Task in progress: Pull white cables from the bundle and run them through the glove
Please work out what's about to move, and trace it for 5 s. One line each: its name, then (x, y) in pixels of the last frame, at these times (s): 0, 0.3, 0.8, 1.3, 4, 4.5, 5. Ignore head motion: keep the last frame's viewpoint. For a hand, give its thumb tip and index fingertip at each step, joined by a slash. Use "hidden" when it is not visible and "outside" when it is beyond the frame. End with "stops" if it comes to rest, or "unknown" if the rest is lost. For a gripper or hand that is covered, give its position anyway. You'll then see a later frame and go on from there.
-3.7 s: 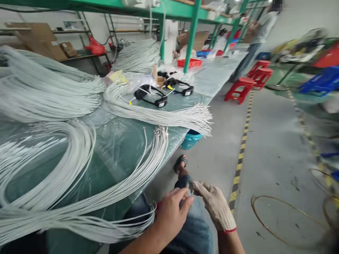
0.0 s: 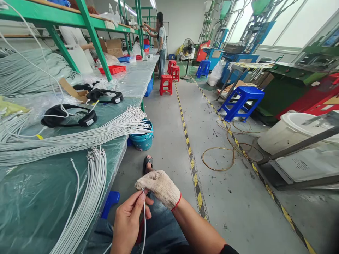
white cable: (145, 215) (151, 200) (133, 215) (130, 218) hidden hidden hidden
white cable: hidden hidden hidden hidden (110, 201) (123, 192) (133, 185)
left hand: (146, 194)/(150, 197) (149, 208)/(154, 206) (136, 223)/(141, 223) unknown
right hand: (136, 181)/(140, 191) (146, 175)/(148, 182) (136, 174)/(134, 189) (137, 176)/(135, 188) (113, 183)/(108, 194) unknown

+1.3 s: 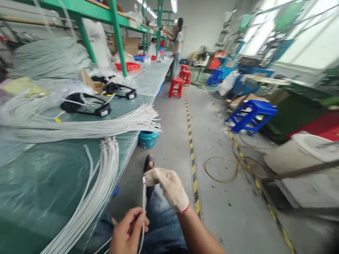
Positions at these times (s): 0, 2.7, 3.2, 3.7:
white cable: hidden (128, 187) (138, 181) (147, 176)
right hand: (155, 168)/(149, 180) (132, 170)/(124, 181) unknown

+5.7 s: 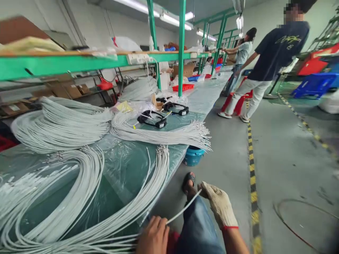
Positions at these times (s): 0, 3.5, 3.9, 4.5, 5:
white cable: (183, 210) (204, 198) (209, 210) (212, 222) (197, 212)
left hand: (161, 230)/(166, 225) (205, 208)/(203, 215) (216, 211)/(207, 213) (226, 210)/(216, 215) (200, 221)/(202, 217)
right hand: (201, 183)/(198, 192) (204, 186)/(191, 194) (220, 182)/(209, 191) (215, 189)/(216, 203) (214, 191)/(213, 195)

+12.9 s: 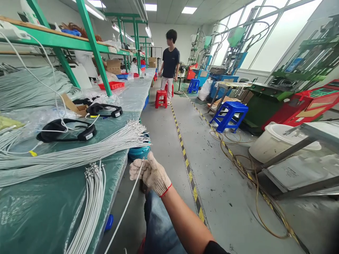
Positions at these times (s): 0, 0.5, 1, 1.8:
white cable: (129, 201) (151, 198) (156, 191) outside
right hand: (150, 152)/(134, 166) (161, 170)/(147, 183) (166, 168)/(153, 179) (148, 190)/(148, 190)

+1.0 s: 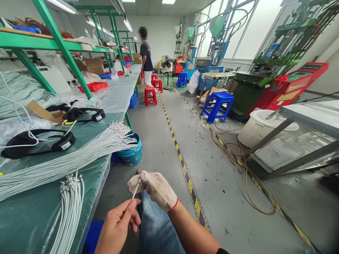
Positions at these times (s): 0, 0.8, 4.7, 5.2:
white cable: (133, 198) outside hidden hidden
white cable: hidden hidden (121, 239) (127, 219)
left hand: (138, 201)/(139, 212) outside (118, 224)/(127, 238) (125, 227)/(135, 238)
right hand: (141, 172)/(132, 185) (133, 194)/(136, 194) unknown

